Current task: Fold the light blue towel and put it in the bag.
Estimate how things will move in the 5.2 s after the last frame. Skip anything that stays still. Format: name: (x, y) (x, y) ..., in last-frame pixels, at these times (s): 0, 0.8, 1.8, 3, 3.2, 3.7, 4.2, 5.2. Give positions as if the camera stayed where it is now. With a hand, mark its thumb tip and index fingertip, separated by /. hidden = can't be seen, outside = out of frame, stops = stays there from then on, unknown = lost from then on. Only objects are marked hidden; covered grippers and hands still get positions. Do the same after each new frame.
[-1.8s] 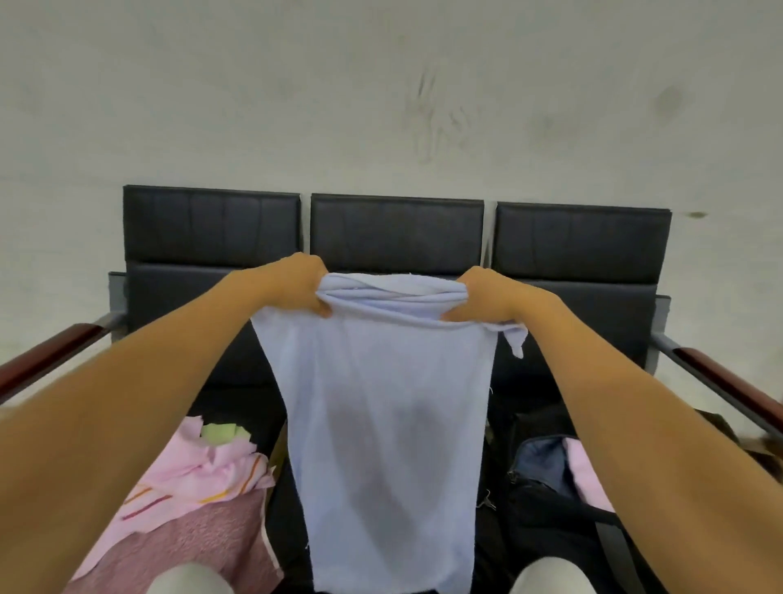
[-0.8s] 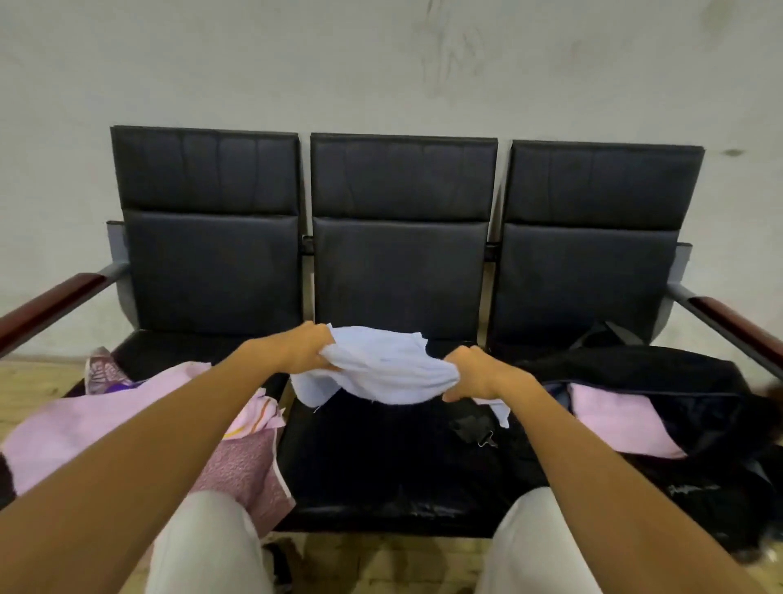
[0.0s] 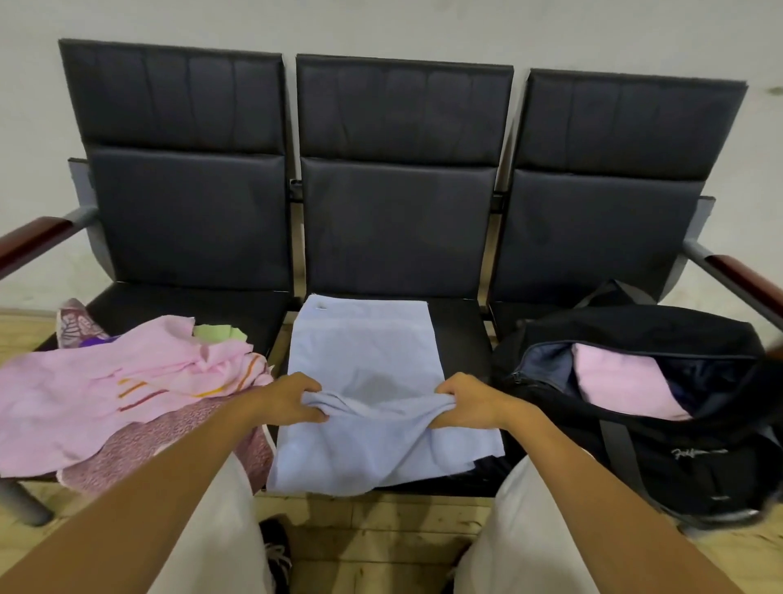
light blue towel: (369, 394) (363, 387) (366, 385) (363, 364) (365, 369) (373, 392) (373, 391) (373, 400)
left hand: (333, 417)/(315, 413) (307, 433)/(305, 409) (349, 390)/(336, 390) (319, 419)/(319, 423) (325, 424)/(320, 429) (333, 429)/(329, 421) (345, 370)/(322, 377) (306, 311)/(300, 311)
right hand: (426, 420)/(446, 421) (412, 401)/(418, 394) (423, 383)/(438, 389) (446, 413)/(435, 414) (451, 418)/(442, 418) (442, 423)/(446, 413) (426, 374)/(434, 378) (438, 321)/(437, 321)

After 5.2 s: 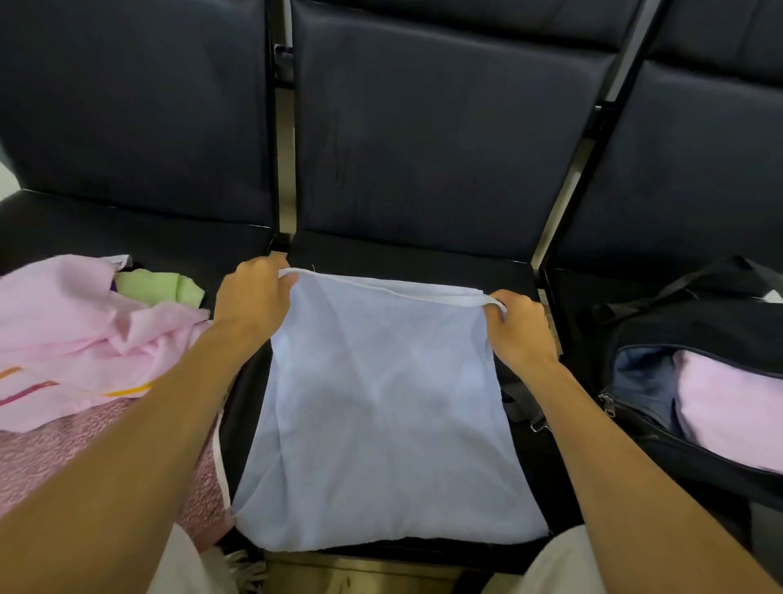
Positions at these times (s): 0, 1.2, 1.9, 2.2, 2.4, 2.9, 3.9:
light blue towel: (385, 414) (382, 399) (389, 374) (395, 350) (410, 362) (427, 331) (421, 378)
left hand: (289, 270)/(282, 267) (300, 283)/(298, 278) (265, 251)/(266, 241) (234, 227)/(241, 224) (240, 225)/(239, 220) (216, 196)/(173, 196) (244, 214)/(236, 221)
right hand: (492, 301)/(488, 300) (463, 307)/(470, 307) (527, 268)/(525, 265) (580, 275)/(588, 251) (622, 288)/(619, 294) (648, 274)/(663, 251) (657, 264)/(659, 300)

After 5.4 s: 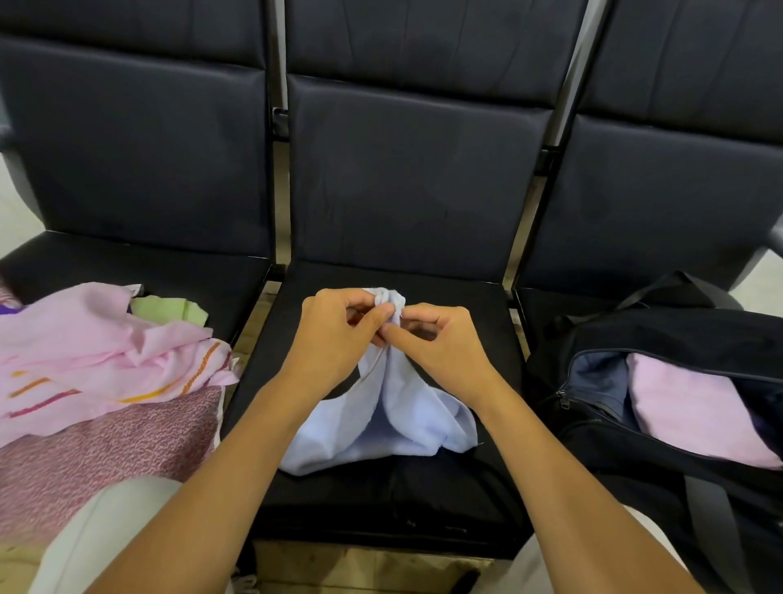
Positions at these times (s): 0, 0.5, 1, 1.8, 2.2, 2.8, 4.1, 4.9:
light blue towel: (382, 398) (388, 391) (402, 376) (379, 321) (374, 348) (375, 379) (389, 377) (385, 371)
left hand: (388, 303)/(390, 300) (378, 310)/(387, 296) (375, 362)/(371, 328) (344, 244)/(342, 231) (322, 236)/(325, 228) (343, 272)/(368, 286) (355, 310)/(356, 312) (341, 311)/(342, 308)
right hand: (386, 323)/(379, 316) (410, 310)/(404, 304) (443, 295)/(423, 289) (456, 279)/(440, 262) (436, 283)/(399, 289) (418, 297)/(404, 290) (434, 300)/(421, 298) (432, 314)/(422, 316)

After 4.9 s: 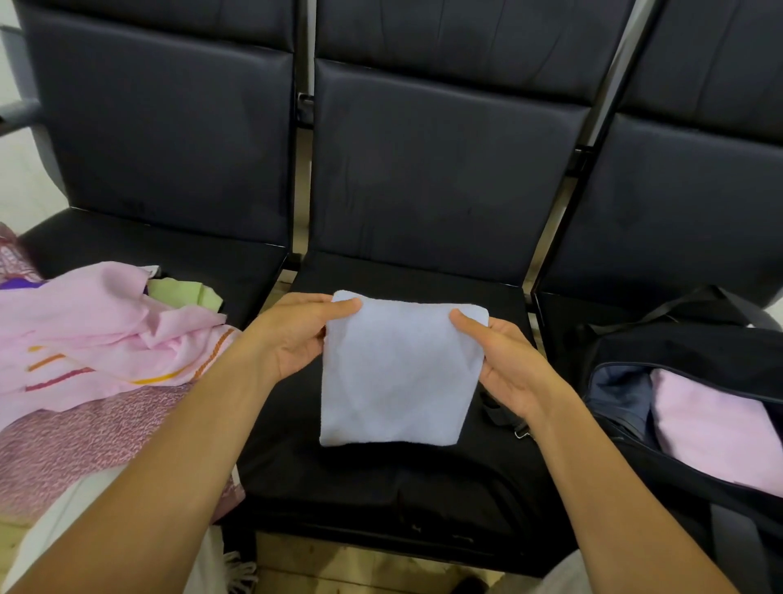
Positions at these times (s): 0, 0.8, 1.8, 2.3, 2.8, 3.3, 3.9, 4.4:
light blue towel: (399, 371) (426, 366) (406, 337) (406, 340) (394, 347) (391, 339) (411, 343) (431, 334)
left hand: (357, 306)/(358, 302) (370, 314)/(384, 322) (353, 283)/(372, 268) (339, 280)/(363, 254) (336, 278)/(354, 244) (339, 287)/(346, 262) (351, 293)/(360, 284) (395, 275)/(396, 262)
right hand: (451, 315)/(440, 317) (469, 322)/(473, 327) (466, 314)/(463, 296) (458, 316)/(459, 301) (450, 318)/(440, 301) (451, 317)/(445, 296) (472, 312)/(456, 295) (505, 298)/(480, 297)

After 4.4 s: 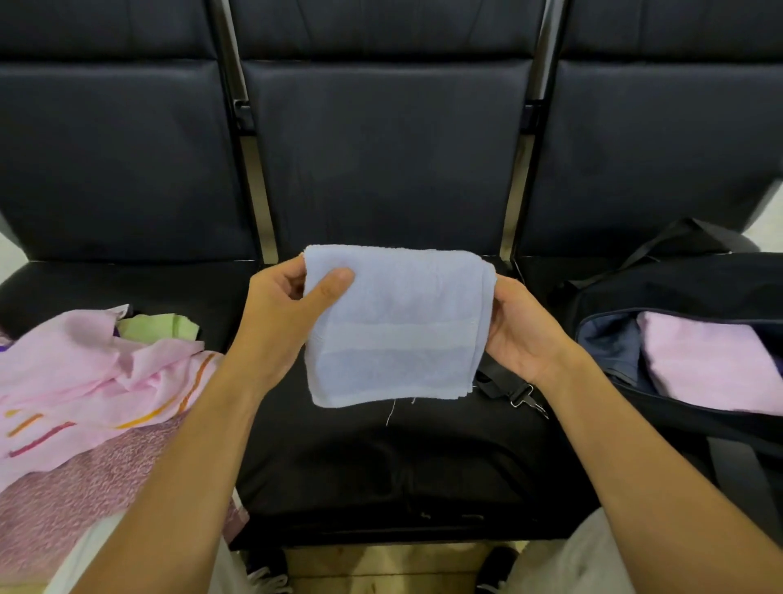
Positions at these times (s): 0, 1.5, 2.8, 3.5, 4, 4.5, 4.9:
light blue towel: (398, 325) (423, 331) (684, 377) (695, 359) (689, 361) (739, 361) (715, 358)
left hand: (346, 273)/(347, 258) (372, 273)/(375, 271) (674, 349)/(675, 319) (694, 356)/(673, 306) (715, 382)/(666, 312) (683, 366)/(662, 354) (537, 311)/(531, 323)
right hand: (468, 273)/(442, 277) (475, 260)/(464, 261) (766, 362)/(753, 360) (781, 334)/(769, 326) (757, 346)/outside (684, 337)/(690, 327) (541, 303)/(537, 318)

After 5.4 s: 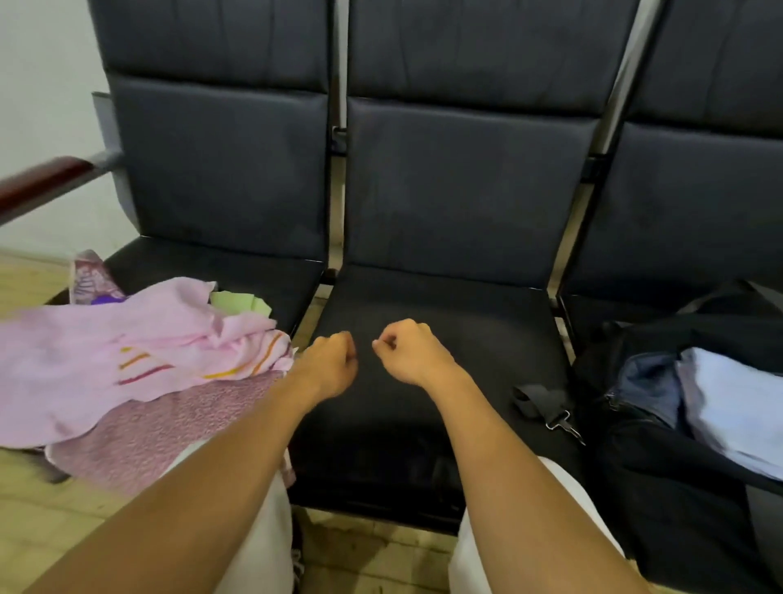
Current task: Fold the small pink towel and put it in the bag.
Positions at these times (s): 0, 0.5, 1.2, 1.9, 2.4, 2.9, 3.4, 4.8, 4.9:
small pink towel: (214, 322) (214, 322) (267, 340) (252, 350) (303, 304) (404, 335) (448, 368) (423, 380) (422, 382)
left hand: (353, 360)/(352, 357) (243, 365)/(240, 333) (264, 333)/(274, 336) (220, 308)/(222, 312) (279, 277)/(286, 281) (345, 298)/(349, 299) (378, 301)/(381, 309) (363, 418)/(364, 424) (361, 429)/(368, 426)
right hand: (375, 340)/(377, 351) (264, 367)/(262, 361) (256, 344)/(263, 322) (284, 364)/(282, 330) (327, 305)/(323, 320) (463, 301)/(446, 303) (521, 345)/(523, 377) (498, 431)/(491, 429) (493, 443)/(482, 433)

